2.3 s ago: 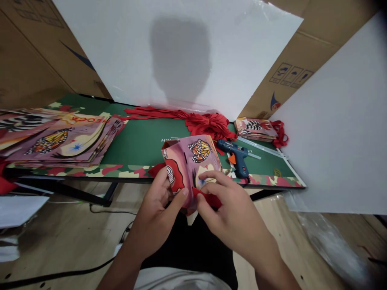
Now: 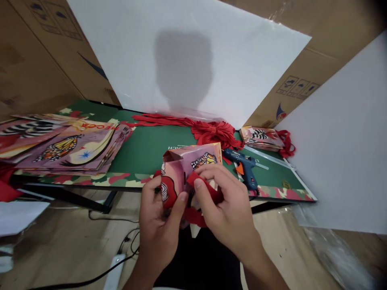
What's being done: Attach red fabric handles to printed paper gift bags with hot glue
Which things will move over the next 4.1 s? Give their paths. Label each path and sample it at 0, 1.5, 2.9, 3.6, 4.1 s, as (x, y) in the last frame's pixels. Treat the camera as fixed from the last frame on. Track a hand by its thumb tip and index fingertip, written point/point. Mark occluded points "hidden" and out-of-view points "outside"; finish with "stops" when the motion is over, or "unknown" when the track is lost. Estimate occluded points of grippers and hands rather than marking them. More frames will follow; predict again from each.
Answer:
printed paper gift bag: (191, 171) (163, 151) (167, 146) (165, 144) (164, 143)
red fabric handle strip: (197, 213) (176, 200) (168, 199) (168, 191) (168, 189)
left hand: (186, 191)/(168, 180) (166, 168)/(183, 162) (168, 167)/(172, 162) (155, 183)/(162, 175) (157, 171)/(163, 163)
right hand: (199, 182)/(197, 189) (192, 156)/(193, 156) (171, 141)/(170, 142) (169, 141)/(169, 140) (170, 138)/(169, 139)

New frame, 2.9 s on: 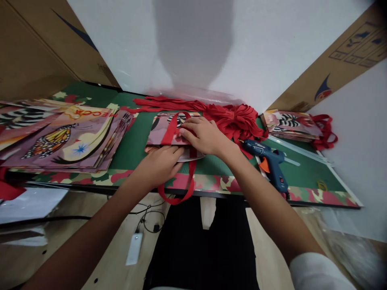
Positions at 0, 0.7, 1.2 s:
left hand: (177, 161)/(181, 156) (163, 183)/(171, 174) (164, 168)/(170, 159)

